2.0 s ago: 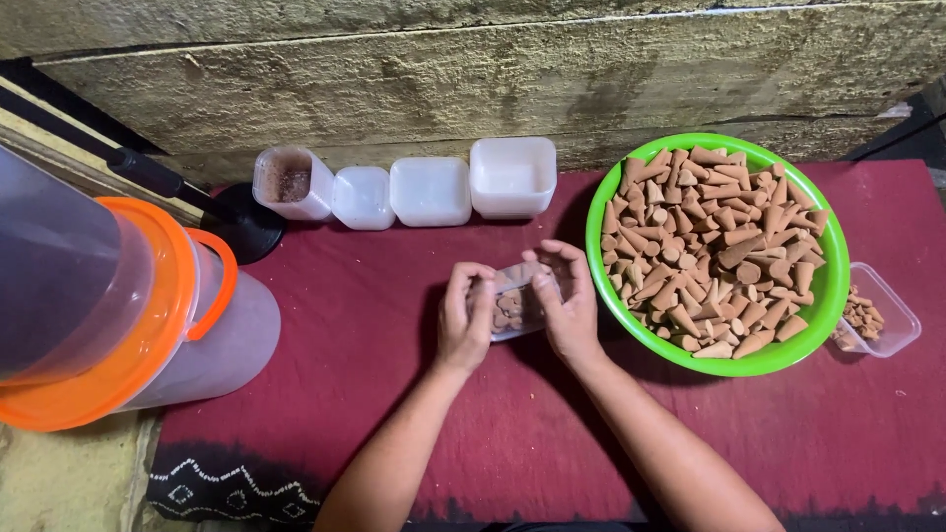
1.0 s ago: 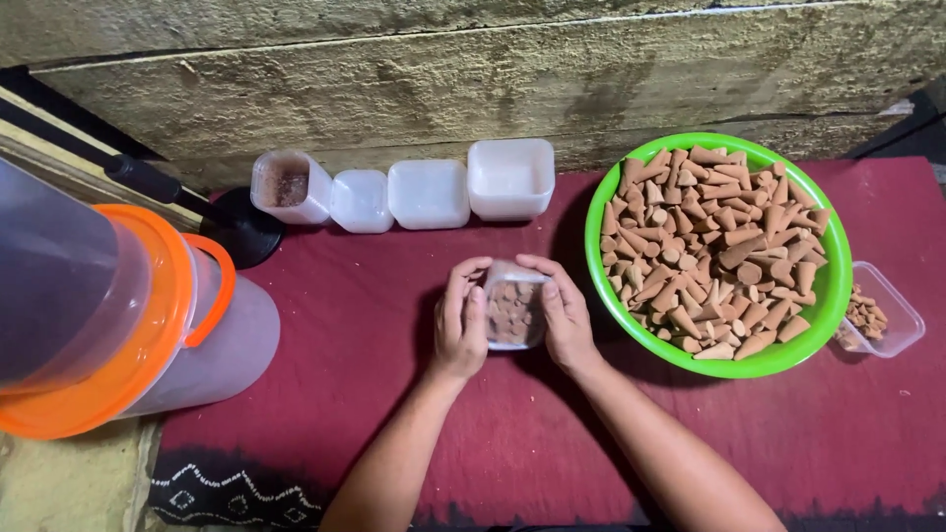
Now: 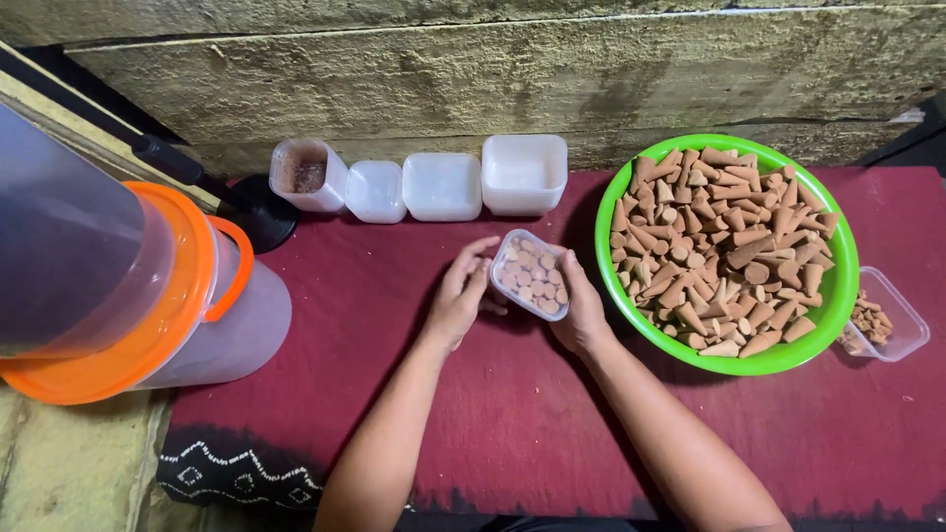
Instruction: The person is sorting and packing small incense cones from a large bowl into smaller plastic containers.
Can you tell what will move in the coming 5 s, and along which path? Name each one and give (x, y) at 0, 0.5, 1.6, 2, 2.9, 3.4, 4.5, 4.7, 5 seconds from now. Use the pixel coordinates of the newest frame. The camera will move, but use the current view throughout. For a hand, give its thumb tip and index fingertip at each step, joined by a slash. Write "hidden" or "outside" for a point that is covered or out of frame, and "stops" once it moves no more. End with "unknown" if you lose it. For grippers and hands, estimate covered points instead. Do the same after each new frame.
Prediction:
clear lidded plastic box filled with incense cones: (532, 275) (496, 262) (562, 264) (555, 285) (524, 327) (525, 322) (472, 293) (478, 297) (493, 301)
left hand: (485, 262)/(495, 239) (448, 245)/(480, 226) (484, 264)/(506, 203) (519, 337)/(565, 333) (498, 336)/(512, 315) (503, 344)/(506, 295) (465, 299)/(449, 282) (470, 301)/(456, 282) (480, 294)/(459, 256)
right hand: (567, 253)/(542, 245) (532, 297)/(548, 228) (592, 288)/(589, 211) (629, 298)/(569, 248) (538, 346)/(536, 300) (541, 341)/(537, 289) (542, 384)/(544, 378) (574, 301)/(569, 267) (509, 354)/(521, 249)

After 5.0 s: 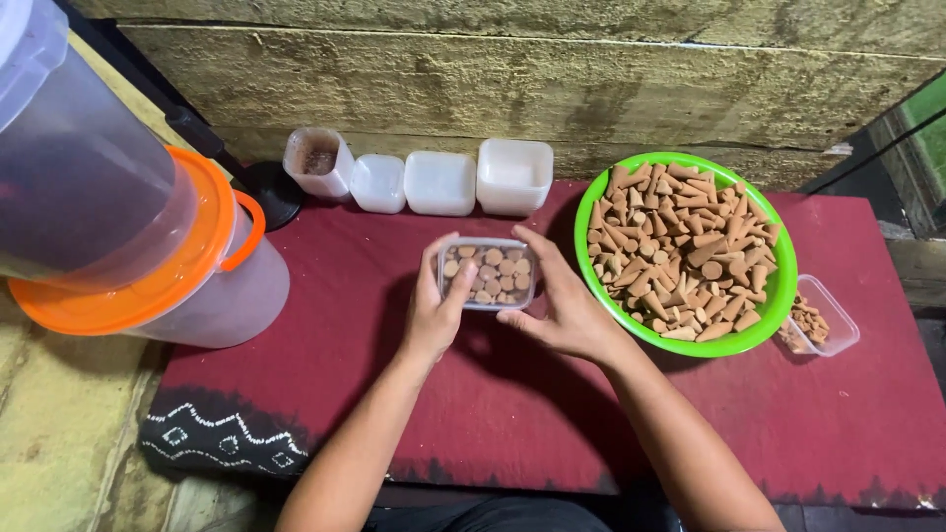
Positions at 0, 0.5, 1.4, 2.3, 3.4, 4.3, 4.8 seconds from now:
clear lidded plastic box filled with incense cones: (486, 275) (505, 249) (542, 255) (486, 208) (442, 188) (495, 243) (491, 216)
left hand: (475, 267)/(457, 237) (518, 266)/(485, 196) (552, 286)/(563, 222) (425, 190)/(458, 180) (384, 170)/(435, 156) (450, 223)/(488, 215) (443, 186)/(486, 175)
right hand: (498, 323)/(514, 228) (552, 224)/(484, 248) (543, 264)/(516, 263) (513, 317)/(497, 307) (517, 305)/(503, 285) stops

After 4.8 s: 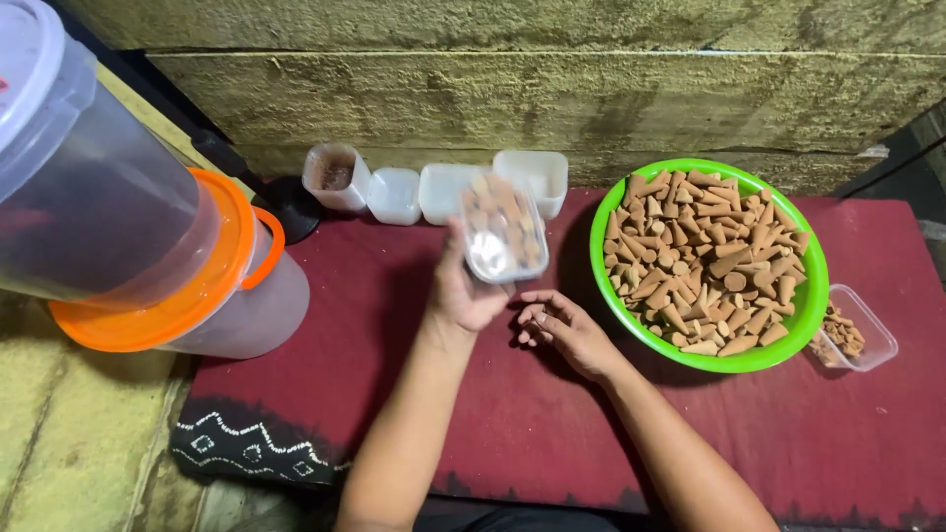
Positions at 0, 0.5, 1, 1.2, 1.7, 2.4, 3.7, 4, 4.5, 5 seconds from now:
clear lidded plastic box filled with incense cones: (503, 229) (537, 294) (559, 245) (522, 287) (525, 303) (538, 263) (516, 273) (533, 192) (514, 257) (515, 271)
left hand: (453, 201)/(497, 188) (519, 274)/(529, 244) (442, 247)/(460, 244) (471, 264)/(481, 254) (479, 275)/(487, 267) (483, 288)/(489, 279) (491, 268)/(494, 252) (473, 193)/(474, 150) (499, 262)/(482, 234) (505, 306)/(496, 228)
right hand: (536, 315)/(521, 296) (572, 284)/(532, 277) (563, 223)/(532, 204) (528, 282)/(526, 265) (529, 308)/(527, 298) (553, 272)/(546, 230) (550, 266)/(538, 243) (567, 212)/(595, 122) (527, 296)/(562, 217) (518, 308)/(546, 237)

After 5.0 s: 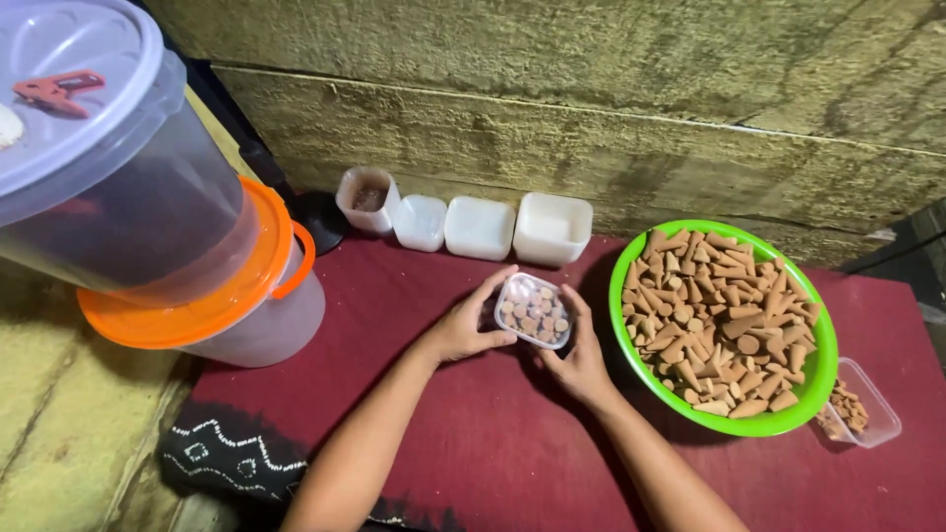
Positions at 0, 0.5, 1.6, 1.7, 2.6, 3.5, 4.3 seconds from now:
clear lidded plastic box filled with incense cones: (534, 310) (533, 323) (524, 326) (524, 326) (530, 333) (401, 298) (381, 288)
left hand: (521, 344)/(519, 266) (518, 335)/(524, 286) (515, 308)/(522, 303) (516, 310)/(524, 305) (518, 372)/(519, 293) (379, 330)/(362, 260) (373, 339)/(346, 286)
right hand: (532, 347)/(567, 281) (545, 338)/(558, 287) (557, 320)/(538, 310) (557, 318)/(537, 309) (566, 317)/(540, 304) (418, 331)/(425, 256) (451, 346)/(451, 286)

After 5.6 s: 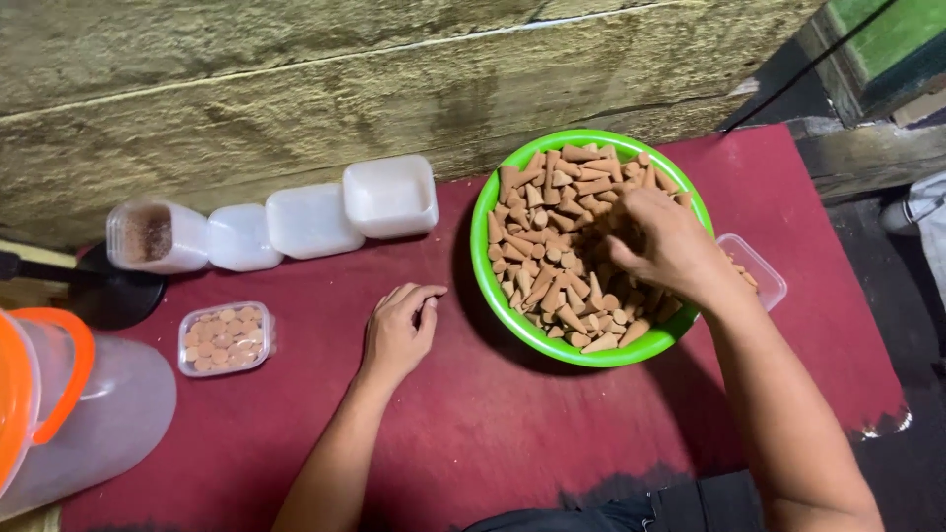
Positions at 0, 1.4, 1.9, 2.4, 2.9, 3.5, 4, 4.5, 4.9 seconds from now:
left hand: (429, 301)/(445, 294) (577, 239)/(562, 243) (545, 256)/(547, 250) (533, 241)/(537, 238) (535, 238)/(540, 234) (534, 233)/(540, 234) (533, 233)/(542, 233) (531, 234)/(534, 236) (530, 235)/(532, 238)
right hand: (610, 245)/(621, 225) (778, 292)/(769, 282) (605, 242)/(601, 250) (578, 245)/(581, 249) (573, 244)/(581, 246) (565, 242)/(579, 245) (555, 242)/(568, 244) (563, 246)/(568, 249) (561, 247)/(577, 253)

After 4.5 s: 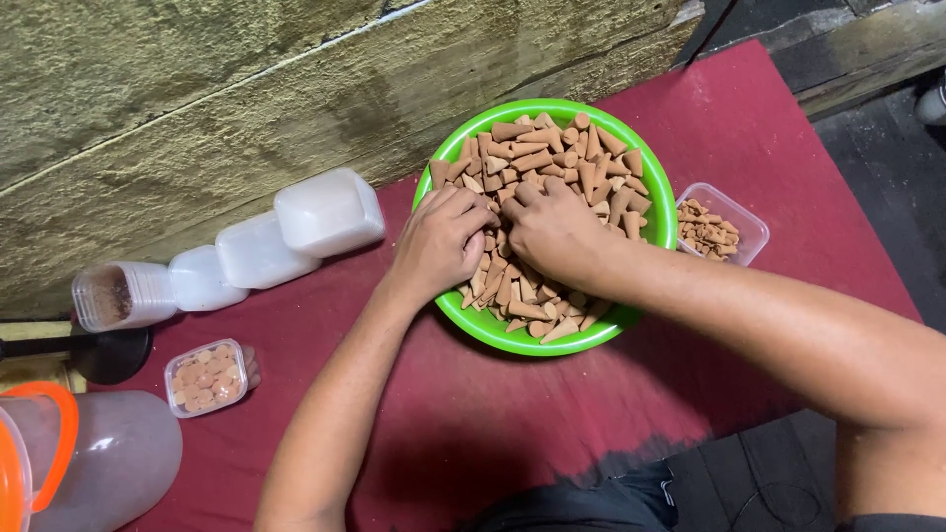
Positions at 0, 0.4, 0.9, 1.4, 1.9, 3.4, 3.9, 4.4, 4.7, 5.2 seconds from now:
left hand: (478, 228)/(482, 230) (477, 230)/(479, 232) (473, 227)/(478, 230) (472, 224)/(477, 229) (471, 225)/(481, 229) (542, 250)/(546, 235) (541, 243)/(544, 233) (495, 219)/(502, 197) (486, 214)/(495, 192) (487, 223)/(494, 208)
right hand: (520, 231)/(528, 232) (516, 233)/(536, 235) (527, 238)/(546, 240) (526, 233)/(546, 241) (528, 235)/(550, 240) (752, 236)/(756, 217) (732, 228)/(722, 224) (550, 219)/(552, 225) (532, 213)/(548, 224) (537, 213)/(548, 216)

